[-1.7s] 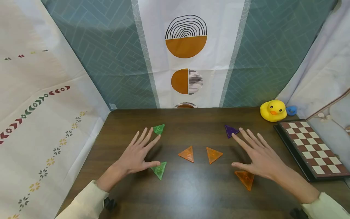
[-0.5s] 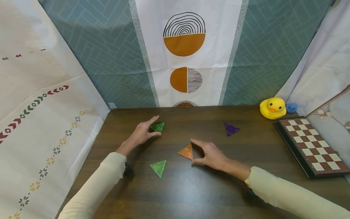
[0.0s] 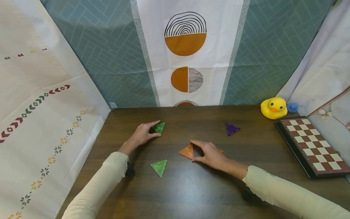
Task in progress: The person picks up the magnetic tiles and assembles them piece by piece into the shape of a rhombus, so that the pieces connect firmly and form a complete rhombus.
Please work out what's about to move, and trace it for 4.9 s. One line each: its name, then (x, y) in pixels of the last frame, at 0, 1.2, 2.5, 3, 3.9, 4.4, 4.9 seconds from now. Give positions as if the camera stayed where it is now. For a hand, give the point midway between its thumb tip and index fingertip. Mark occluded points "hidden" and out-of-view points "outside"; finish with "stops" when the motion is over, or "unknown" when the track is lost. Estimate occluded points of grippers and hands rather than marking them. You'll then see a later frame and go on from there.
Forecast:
green triangular magnetic tile: (160, 128) (157, 127) (161, 129) (169, 132) (182, 142) (183, 143) (184, 144)
left hand: (159, 128) (159, 128) (158, 128) (166, 130) (178, 139) (179, 140) (181, 142)

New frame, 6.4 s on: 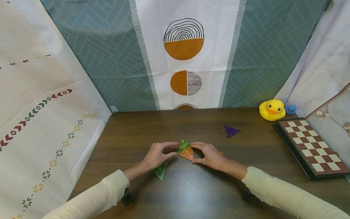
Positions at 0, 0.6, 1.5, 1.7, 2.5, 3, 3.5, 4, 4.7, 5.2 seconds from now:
green triangular magnetic tile: (161, 171) (161, 171) (159, 169) (160, 169) (160, 170) (161, 170) (160, 171) (162, 173) (165, 167) (175, 162)
left hand: (176, 150) (166, 162) (161, 172) (161, 173) (162, 171) (163, 172) (162, 170) (161, 168) (162, 165) (171, 160)

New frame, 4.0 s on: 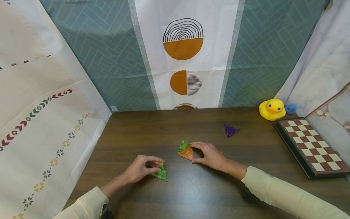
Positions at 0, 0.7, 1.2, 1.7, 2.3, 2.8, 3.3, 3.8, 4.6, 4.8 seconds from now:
green triangular magnetic tile: (161, 173) (165, 167) (175, 162) (183, 159) (186, 157) stops
left hand: (161, 168) (162, 164) (171, 159) (179, 157) (183, 155) stops

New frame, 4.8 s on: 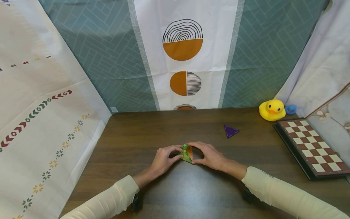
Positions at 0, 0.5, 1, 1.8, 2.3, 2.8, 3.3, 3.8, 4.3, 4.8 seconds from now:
left hand: (182, 155) (181, 155) (182, 153) (181, 154) (179, 154) (179, 154) (179, 154) (179, 154) (178, 140) (192, 138)
right hand: (188, 153) (188, 154) (188, 154) (189, 153) (190, 154) (190, 154) (190, 154) (192, 152) (215, 139) (231, 134)

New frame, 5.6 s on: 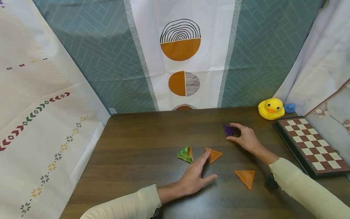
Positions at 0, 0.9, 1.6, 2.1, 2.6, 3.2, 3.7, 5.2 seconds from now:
purple triangular magnetic tile: (230, 130) (233, 131) (231, 130) (228, 132) (220, 138) (215, 144) stops
right hand: (228, 131) (227, 132) (232, 129) (231, 132) (223, 138) (218, 145) stops

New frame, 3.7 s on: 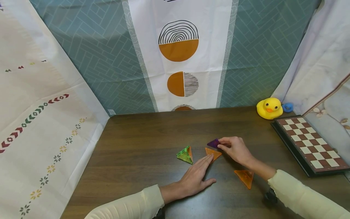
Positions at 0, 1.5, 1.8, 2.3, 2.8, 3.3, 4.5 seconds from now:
right hand: (217, 145) (215, 147) (215, 146) (222, 147) (236, 164) (242, 177) (242, 171)

